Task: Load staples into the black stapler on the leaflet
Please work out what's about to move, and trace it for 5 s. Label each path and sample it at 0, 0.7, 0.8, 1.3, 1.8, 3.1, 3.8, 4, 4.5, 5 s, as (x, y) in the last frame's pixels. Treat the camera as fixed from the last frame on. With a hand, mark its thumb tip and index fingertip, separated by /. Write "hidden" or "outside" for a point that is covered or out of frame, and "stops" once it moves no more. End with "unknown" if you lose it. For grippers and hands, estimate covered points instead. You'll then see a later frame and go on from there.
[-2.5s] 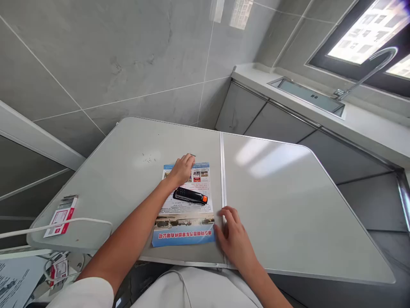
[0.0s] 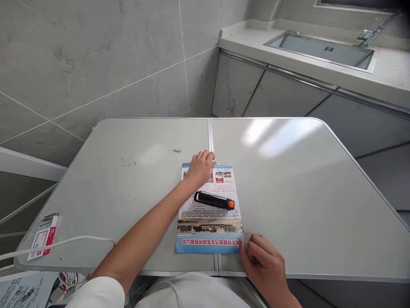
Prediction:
black stapler with orange button: (214, 200) (213, 197) (213, 196) (215, 192) (215, 193) (215, 193) (215, 193) (214, 192) (217, 188) (218, 194)
left hand: (213, 161)/(213, 162) (197, 197)/(205, 175) (197, 201)/(205, 174) (201, 197)/(202, 187) (201, 196)/(199, 189) (202, 196)/(198, 189) (202, 196)/(199, 189) (202, 196)/(198, 189) (188, 171)/(195, 164) (189, 168)/(203, 175)
right hand: (242, 242)/(253, 264) (218, 201)/(213, 192) (220, 198)/(214, 190) (223, 197)/(220, 185) (236, 190)/(245, 199) (238, 195)/(240, 201) (239, 194)/(237, 197) (228, 193)/(225, 186) (226, 194)/(219, 186) (222, 201)/(212, 209)

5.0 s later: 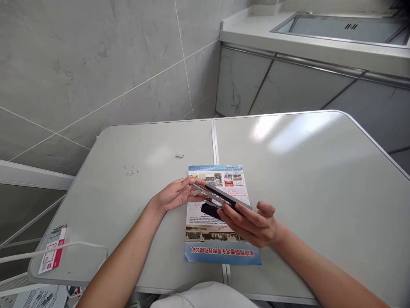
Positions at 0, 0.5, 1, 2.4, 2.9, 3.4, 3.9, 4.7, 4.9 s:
black stapler with orange button: (224, 203) (229, 191) (220, 203) stops
silver strip of staples: (179, 156) (179, 156) (179, 156) (180, 155) (180, 165) (179, 167) (179, 168) hidden hidden
silver strip of staples: hidden (197, 186) hidden (267, 154) (254, 165) (255, 163) (255, 160) (258, 154) (258, 154)
left hand: (192, 176)/(207, 183) (196, 184)/(205, 178) (190, 179)/(189, 170) (182, 168)/(183, 160) (179, 169)/(185, 165) (177, 170)/(184, 164) (178, 169)/(181, 166) (189, 174)/(195, 171) (190, 177)/(193, 173)
right hand: (229, 213)/(217, 224) (243, 198)/(233, 197) (225, 205)/(224, 199) (265, 170)/(263, 158) (259, 173)/(253, 168) (259, 173)/(254, 170) (255, 175)/(250, 170) (225, 210)/(219, 193) (226, 209)/(217, 197)

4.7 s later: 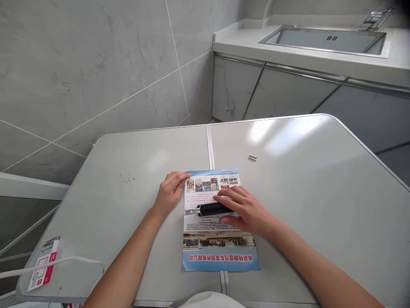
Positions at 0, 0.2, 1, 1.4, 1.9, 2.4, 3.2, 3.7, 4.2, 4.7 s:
black stapler with orange button: (217, 209) (216, 210) (223, 200) (223, 200) (228, 200) (226, 208) (231, 191) (260, 177) (258, 181) (257, 191)
left hand: (185, 180)/(191, 176) (187, 182)/(190, 178) (200, 204)/(206, 203) (201, 205)/(207, 205) (193, 205)/(200, 205) (199, 206)/(203, 213) (200, 196)/(200, 199) (210, 204)/(213, 186) (209, 209)/(215, 193) (209, 212)/(215, 195)
right hand: (222, 215)/(215, 198) (223, 214)/(214, 202) (226, 204)/(221, 194) (226, 204)/(222, 195) (230, 204)/(226, 193) (228, 212)/(224, 202) (238, 195)/(238, 187) (259, 182)/(257, 174) (254, 185)/(249, 178) (255, 195)/(244, 188)

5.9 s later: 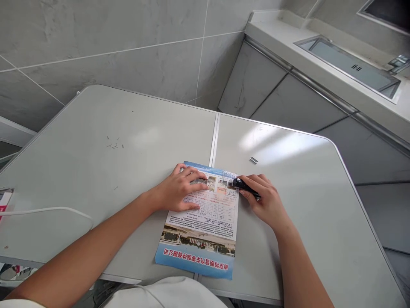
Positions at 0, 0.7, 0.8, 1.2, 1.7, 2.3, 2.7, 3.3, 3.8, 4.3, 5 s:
black stapler with orange button: (243, 187) (240, 186) (247, 186) (253, 181) (232, 211) (255, 212) (255, 212) (255, 212) (255, 212) (251, 211) (217, 214)
blue and white printed leaflet: (202, 218) (203, 219) (203, 219) (202, 221) (229, 227) (248, 223) (248, 223) (248, 223) (248, 223) (245, 224) (218, 230)
left hand: (198, 205)/(210, 190) (198, 206)/(208, 189) (198, 206)/(207, 189) (198, 194)/(202, 180) (155, 141)/(152, 161) (138, 136)/(138, 156) (137, 135)/(140, 153) (137, 135)/(142, 149) (138, 135)/(143, 149) (197, 173)/(198, 173) (195, 182)/(201, 182)
right hand: (243, 189)/(236, 180) (245, 189)/(238, 181) (252, 191)/(246, 185) (258, 192)/(255, 185) (244, 218)/(238, 210) (294, 188)/(293, 189) (287, 176)/(286, 182) (286, 175)/(285, 182) (287, 180)/(285, 187) (260, 222)/(255, 208) (227, 228)/(221, 215)

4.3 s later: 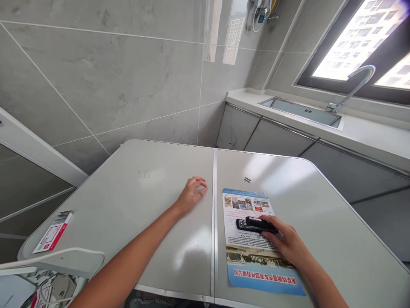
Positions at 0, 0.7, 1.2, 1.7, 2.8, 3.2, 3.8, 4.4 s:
black stapler with orange button: (257, 225) (226, 228) (186, 215) (183, 215) (180, 219) (180, 216) stops
blue and white printed leaflet: (256, 240) (229, 243) (185, 230) (183, 229) (183, 244) (181, 237) stops
left hand: (206, 188)/(207, 189) (205, 195)/(209, 194) (173, 186)/(177, 187) (194, 187)/(199, 183) (190, 194)/(196, 190) (187, 189)/(188, 186) stops
right hand: (264, 230)/(258, 219) (235, 234)/(228, 222) (193, 226)/(185, 208) (192, 232)/(183, 210) (192, 234)/(182, 215) (189, 231)/(182, 210) (209, 199)/(206, 185) (229, 184)/(222, 184)

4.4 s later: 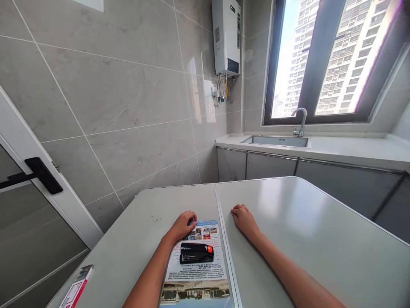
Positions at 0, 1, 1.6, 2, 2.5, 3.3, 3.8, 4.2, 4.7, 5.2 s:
black stapler with orange button: (196, 253) (196, 253) (196, 253) (196, 253) (196, 253) (207, 263) (213, 269) (225, 262) (227, 265) (233, 230)
blue and white printed leaflet: (197, 269) (197, 269) (197, 269) (197, 257) (197, 254) (202, 245) (212, 253) (223, 249) (228, 250) (230, 256)
left hand: (196, 223)/(197, 223) (195, 224)/(195, 223) (196, 223)/(195, 223) (197, 219)/(195, 223) (194, 217)/(193, 223) (195, 214)/(194, 220) (201, 223)/(204, 221) (206, 230)/(210, 222) stops
right hand: (235, 212)/(229, 215) (205, 203)/(205, 204) (266, 210)/(266, 216) (256, 208)/(261, 218) (222, 245)/(224, 243) (224, 243)/(217, 245) (235, 244)/(228, 246) (245, 239)/(239, 242) (232, 289)/(216, 256) (230, 232)/(225, 218)

